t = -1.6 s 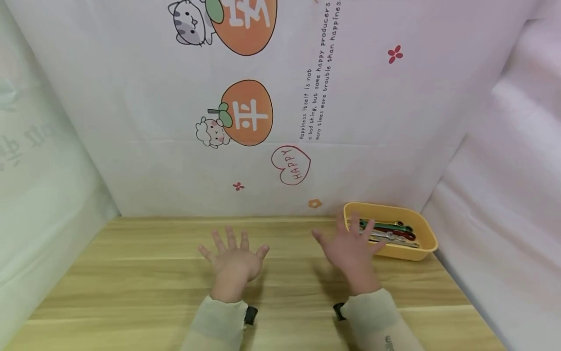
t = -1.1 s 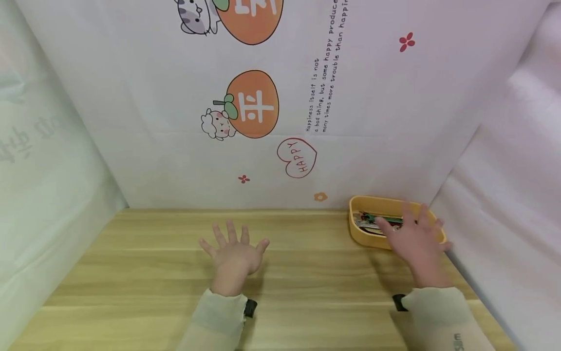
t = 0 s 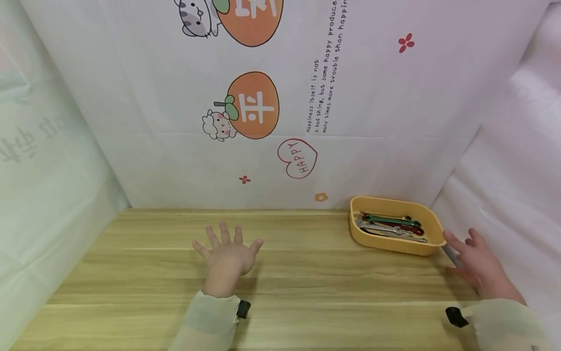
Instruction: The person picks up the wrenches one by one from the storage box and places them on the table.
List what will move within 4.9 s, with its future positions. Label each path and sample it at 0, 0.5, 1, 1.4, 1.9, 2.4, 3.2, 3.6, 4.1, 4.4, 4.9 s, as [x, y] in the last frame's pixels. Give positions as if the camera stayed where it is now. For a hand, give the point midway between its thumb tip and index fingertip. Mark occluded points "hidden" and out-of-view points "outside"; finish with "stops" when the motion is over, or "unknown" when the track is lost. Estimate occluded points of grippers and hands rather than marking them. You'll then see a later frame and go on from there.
yellow plastic storage box: [397, 226] [397, 226] [397, 226] [398, 227] [393, 229] [386, 232] [369, 238] [359, 242] [345, 247] [338, 249] [332, 250]
left hand: [255, 234] [254, 236] [256, 235] [259, 236] [264, 234] [274, 233] [295, 235] [298, 237] [295, 238] [295, 238] [290, 240]
right hand: [468, 230] [452, 237] [444, 237] [443, 238] [436, 239] [429, 242] [412, 249] [403, 253] [390, 255] [385, 256] [378, 258]

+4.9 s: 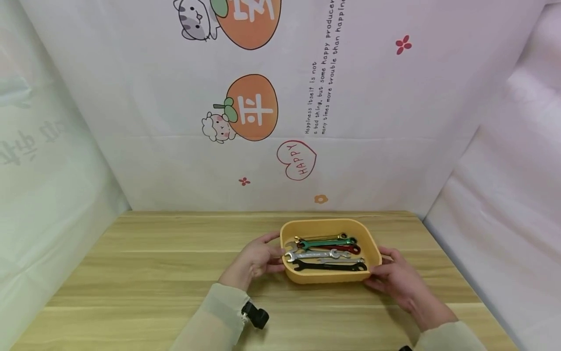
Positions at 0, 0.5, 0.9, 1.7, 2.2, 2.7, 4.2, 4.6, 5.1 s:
yellow plastic storage box: [330, 252] [323, 255] [316, 258] [301, 260] [293, 259] [291, 260] [287, 271] stops
left hand: [289, 241] [282, 245] [274, 247] [259, 249] [252, 249] [249, 250] [241, 262] stops
right hand: [378, 259] [373, 263] [368, 261] [350, 250] [342, 249] [341, 250] [337, 259] [346, 249] [343, 213]

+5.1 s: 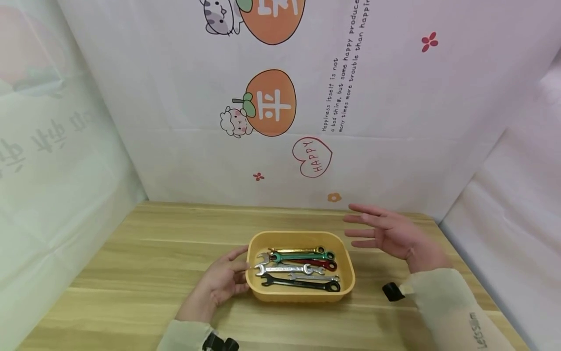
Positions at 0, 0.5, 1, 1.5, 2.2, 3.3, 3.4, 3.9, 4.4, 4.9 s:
right hand: [359, 212] [319, 227] [306, 237] [303, 239] [308, 252] [304, 276] [303, 277] [302, 282] stops

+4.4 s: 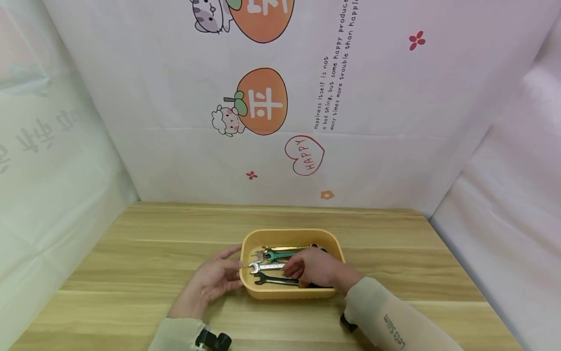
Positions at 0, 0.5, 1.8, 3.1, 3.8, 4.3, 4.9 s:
large black wrench: [294, 282] [295, 283] [304, 252] [347, 223] [411, 261] [441, 275] [451, 276]
right hand: [298, 280] [297, 280] [303, 245] [352, 212] [412, 249] [443, 264] [453, 266]

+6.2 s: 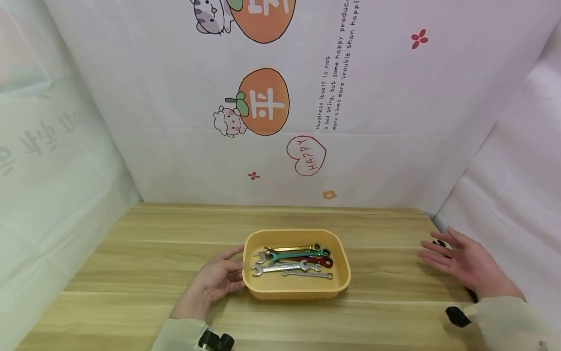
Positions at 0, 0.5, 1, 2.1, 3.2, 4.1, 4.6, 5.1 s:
small silver wrench: [308, 275] [308, 275] [308, 275] [296, 278] [296, 282] [301, 264] [309, 244] [326, 238]
right hand: [445, 231] [355, 211] [309, 242] [297, 267] [297, 280] [302, 255] [312, 237] [330, 229]

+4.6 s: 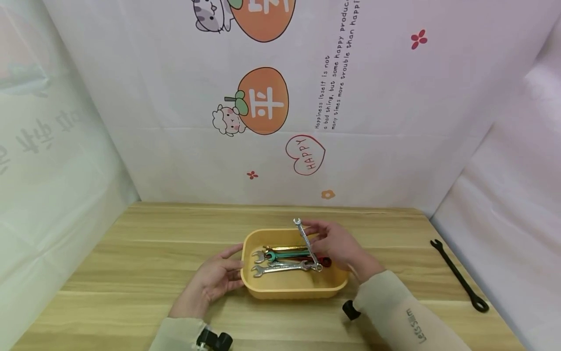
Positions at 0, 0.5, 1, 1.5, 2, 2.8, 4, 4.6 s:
small silver wrench: [308, 244] [325, 238] [368, 244] [415, 270] [433, 274] [430, 273] [446, 273] hidden
right hand: [310, 236] [329, 228] [371, 235] [417, 259] [438, 263] [441, 259] [446, 244] [389, 215]

